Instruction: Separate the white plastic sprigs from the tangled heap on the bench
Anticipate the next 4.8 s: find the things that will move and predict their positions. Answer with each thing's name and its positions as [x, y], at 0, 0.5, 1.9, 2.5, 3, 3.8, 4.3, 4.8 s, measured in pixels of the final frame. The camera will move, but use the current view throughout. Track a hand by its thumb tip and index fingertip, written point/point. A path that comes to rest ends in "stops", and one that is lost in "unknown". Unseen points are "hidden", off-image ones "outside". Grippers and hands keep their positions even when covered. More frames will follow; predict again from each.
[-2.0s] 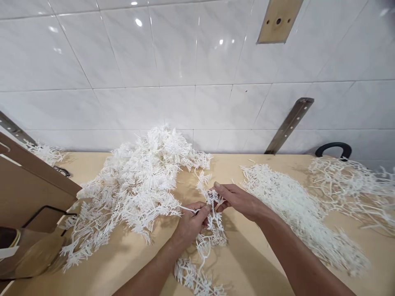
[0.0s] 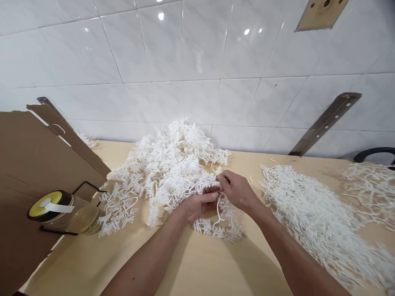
white plastic branched sprig: [220, 215] [241, 236] [259, 234] [262, 225] [252, 223] [256, 217] [245, 210] [243, 214]
left hand: [220, 195]/[223, 193] [187, 171]/[192, 172] [229, 187]/[231, 186] [260, 193]/[254, 209] [258, 207]/[254, 212] [260, 227]/[278, 233] [253, 228]/[268, 234] [262, 209]/[252, 214]
right hand: [218, 176]/[220, 186] [231, 193]/[235, 204] [274, 214]/[265, 211] [281, 212]/[275, 213] [269, 213]/[262, 213] [275, 222]/[271, 222] [274, 220]/[268, 224] [278, 213]/[268, 221]

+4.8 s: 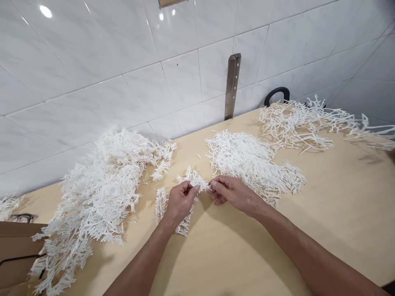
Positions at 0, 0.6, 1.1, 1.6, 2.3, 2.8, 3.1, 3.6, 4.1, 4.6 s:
left hand: [200, 186]/[197, 194] [203, 189]/[204, 190] [202, 192]/[203, 193] [204, 190]/[202, 194] [200, 187]/[200, 191] [198, 185]/[196, 193] [201, 185]/[199, 192] [200, 186]/[199, 191] [199, 191]/[202, 190] [195, 192]/[201, 187]
right hand: [211, 183]/[210, 192] [209, 185]/[209, 187] [208, 183]/[208, 189] [203, 192]/[205, 189] [204, 190]/[203, 186] [205, 187]/[204, 189] [204, 193]/[203, 192] [208, 186]/[206, 187] [206, 189]/[204, 190] [211, 193]/[204, 185]

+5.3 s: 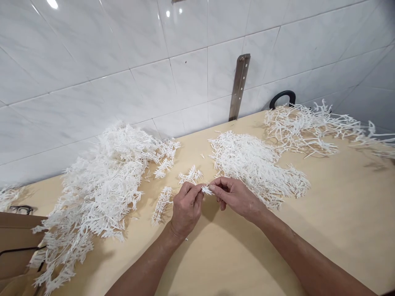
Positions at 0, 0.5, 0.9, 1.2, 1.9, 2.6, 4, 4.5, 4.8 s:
white plastic branched sprig: [187, 197] [185, 198] [186, 201] [186, 208] [189, 215] [187, 215] [182, 202] [183, 200] [182, 198]
left hand: [201, 191]/[208, 185] [197, 192]/[208, 187] [202, 194]/[206, 184] [197, 183]/[198, 188] [206, 193]/[201, 190] [208, 197]/[204, 197] [199, 195]/[207, 189] stops
right hand: [210, 186]/[209, 192] [209, 189]/[208, 192] [213, 188]/[210, 187] [214, 187]/[211, 185] [210, 190]/[208, 190] [212, 188]/[212, 189] [211, 190]/[207, 191] [211, 192]/[206, 192] [213, 186]/[209, 184]

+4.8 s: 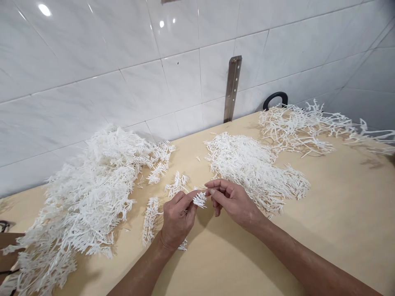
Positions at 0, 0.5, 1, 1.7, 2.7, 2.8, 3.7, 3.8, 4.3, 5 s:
left hand: [193, 199]/[201, 192] [195, 202]/[204, 196] [193, 201]/[202, 197] [197, 202]/[206, 198] [199, 204]/[209, 198] [198, 205]/[208, 198] [195, 200]/[203, 196] [196, 199]/[203, 195] [196, 202]/[205, 201] [199, 206]/[205, 212]
right hand: [209, 191]/[205, 189] [209, 196]/[206, 200] [216, 193]/[217, 197] [208, 197]/[205, 198] [213, 201]/[212, 205] [213, 201]/[211, 205] [225, 182]/[224, 183] [227, 182]/[223, 180] [210, 199]/[205, 200] [211, 199]/[208, 206]

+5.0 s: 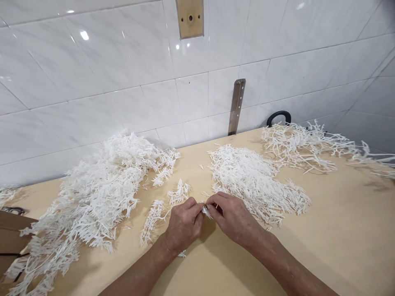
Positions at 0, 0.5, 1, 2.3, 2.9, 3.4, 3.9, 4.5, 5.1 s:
white plastic branched sprig: [176, 214] [175, 214] [173, 214] [171, 216] [169, 217] stops
left hand: [199, 210]/[204, 216] [196, 209]/[204, 216] [195, 206]/[205, 204] [199, 207]/[202, 211] [200, 208]/[200, 217] [201, 208]/[202, 215] [196, 213]/[201, 222] [194, 203]/[201, 205] [195, 205]/[203, 209]
right hand: [211, 204]/[207, 210] [211, 203]/[209, 209] [225, 190]/[222, 194] [207, 205]/[205, 209] [207, 204]/[207, 212] [209, 205]/[207, 211] [211, 203]/[209, 209] [205, 201]/[205, 204] [206, 203]/[208, 211]

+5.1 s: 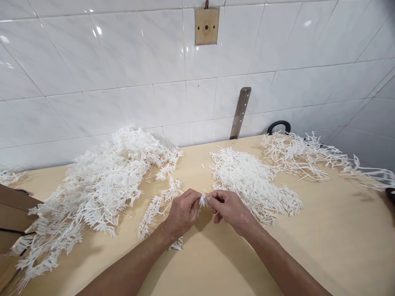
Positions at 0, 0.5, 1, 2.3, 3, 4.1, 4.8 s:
left hand: [197, 199]/[203, 203] [199, 204]/[200, 211] [199, 198]/[204, 201] [200, 200]/[205, 204] [199, 202]/[203, 205] [204, 199]/[204, 205] [200, 190]/[200, 198]
right hand: [207, 197]/[208, 206] [207, 198]/[204, 203] [239, 183]/[236, 180] [236, 184]/[234, 182] [206, 200]/[204, 203] [217, 189]/[219, 189] [206, 196]/[206, 198]

